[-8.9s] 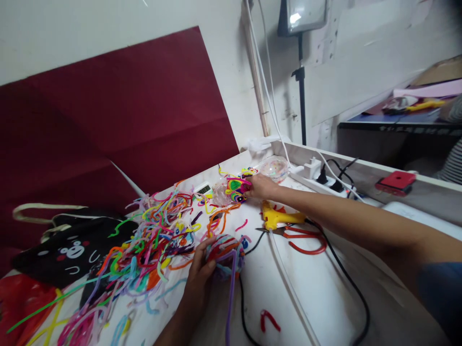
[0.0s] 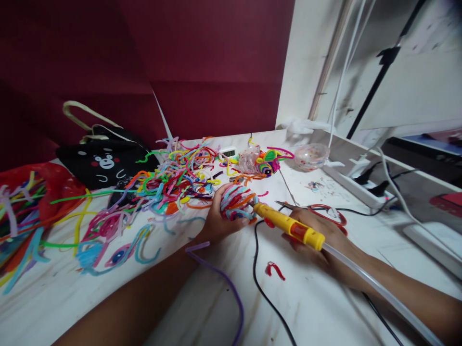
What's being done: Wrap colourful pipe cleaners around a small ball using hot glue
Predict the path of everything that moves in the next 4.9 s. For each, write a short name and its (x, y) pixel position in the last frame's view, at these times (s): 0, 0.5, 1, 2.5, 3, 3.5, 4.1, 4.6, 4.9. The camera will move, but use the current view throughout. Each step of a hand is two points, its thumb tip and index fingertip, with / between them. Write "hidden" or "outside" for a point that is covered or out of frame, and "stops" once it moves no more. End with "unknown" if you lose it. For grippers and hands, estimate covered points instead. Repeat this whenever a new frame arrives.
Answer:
ball wrapped in colourful pipe cleaners: (238, 203) (237, 202) (234, 199) (227, 194) stops
yellow hot glue gun: (290, 228) (291, 225) (284, 218) (277, 236) stops
long purple pipe cleaner: (231, 284) (230, 283) (233, 285) (224, 305) (224, 292) (227, 306) (266, 338) (312, 258) (281, 207)
left hand: (249, 221)/(232, 185) (246, 218)/(230, 185) (240, 209)/(224, 182) (242, 203)/(220, 179) unknown

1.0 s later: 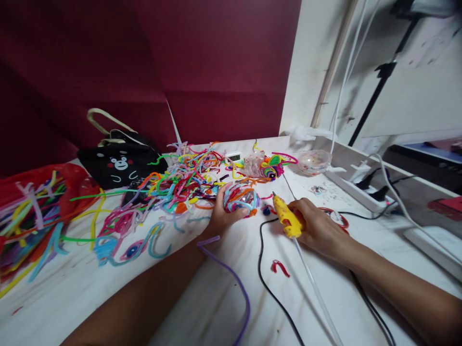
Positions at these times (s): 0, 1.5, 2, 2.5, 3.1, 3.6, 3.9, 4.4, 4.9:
ball wrapped in colourful pipe cleaners: (240, 200) (234, 195) stops
yellow hot glue gun: (288, 218) (283, 232) stops
long purple pipe cleaner: (240, 282) (234, 293) (235, 280) (238, 292) (273, 325) (315, 251) (285, 207) (346, 229) (313, 224)
right hand: (283, 226)/(285, 214) (187, 249)/(204, 250) (190, 237)/(204, 242) (213, 223)/(222, 229) (213, 262)/(198, 265) (248, 202)/(274, 225) (279, 228)/(296, 238) (290, 203)/(272, 205) (257, 193)/(270, 204)

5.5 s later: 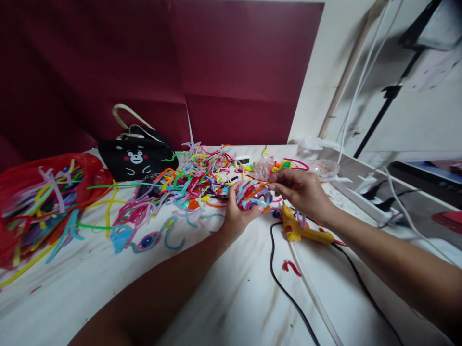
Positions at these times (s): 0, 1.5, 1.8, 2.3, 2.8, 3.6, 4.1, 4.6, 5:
long purple pipe cleaner: (300, 219) (263, 195) (262, 195) (262, 195) (263, 195) (263, 195) (258, 195) stops
right hand: (265, 185)/(268, 186) (267, 188)/(264, 191) (268, 187)/(265, 190) (266, 187)/(264, 191) (268, 186)/(266, 190) (267, 186)/(265, 190) (265, 189)/(260, 195) stops

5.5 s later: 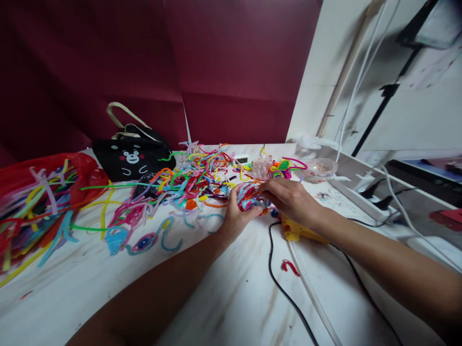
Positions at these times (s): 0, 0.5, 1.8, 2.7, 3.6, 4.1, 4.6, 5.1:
ball wrapped in colourful pipe cleaners: (251, 197) (251, 198) (249, 198) (251, 196) (252, 194) (247, 189) stops
long purple pipe cleaner: (254, 196) (255, 197) (263, 194) (279, 204) (299, 211) (306, 210) (305, 214) (305, 222)
left hand: (262, 206)/(245, 185) (263, 209)/(244, 185) (251, 199)/(242, 185) (251, 200)/(244, 184) (251, 202)/(241, 177) (248, 199)/(233, 171) (248, 199)/(234, 173) (248, 197)/(235, 169)
right hand: (262, 193)/(258, 199) (262, 194)/(261, 201) (267, 190)/(265, 196) (259, 193)/(270, 197) (262, 195)/(276, 193) (261, 188)/(275, 186) (263, 189)/(276, 181) (265, 194)/(272, 176)

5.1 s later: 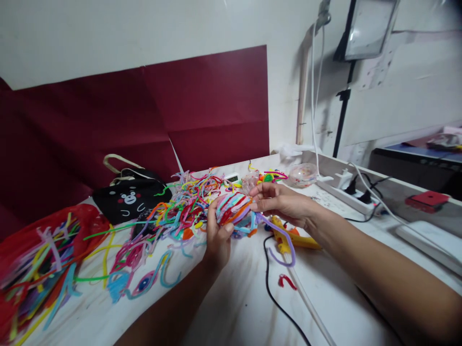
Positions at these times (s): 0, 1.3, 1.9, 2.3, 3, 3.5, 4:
ball wrapped in colourful pipe cleaners: (235, 212) (238, 212) (235, 209) (237, 205) (247, 189) stops
long purple pipe cleaner: (286, 235) (283, 230) (282, 228) (283, 224) (289, 214) (286, 216) (285, 215)
left hand: (231, 221)/(220, 195) (234, 211)/(230, 197) (232, 213)/(220, 190) (235, 211)/(225, 192) (257, 187)/(239, 173) (254, 193)/(241, 175) (253, 195)/(242, 177)
right hand: (244, 215)/(251, 196) (244, 206)/(249, 203) (239, 204)/(241, 204) (241, 201)/(246, 200) (255, 187)/(254, 176) (254, 192)/(251, 180) (254, 195)/(250, 183)

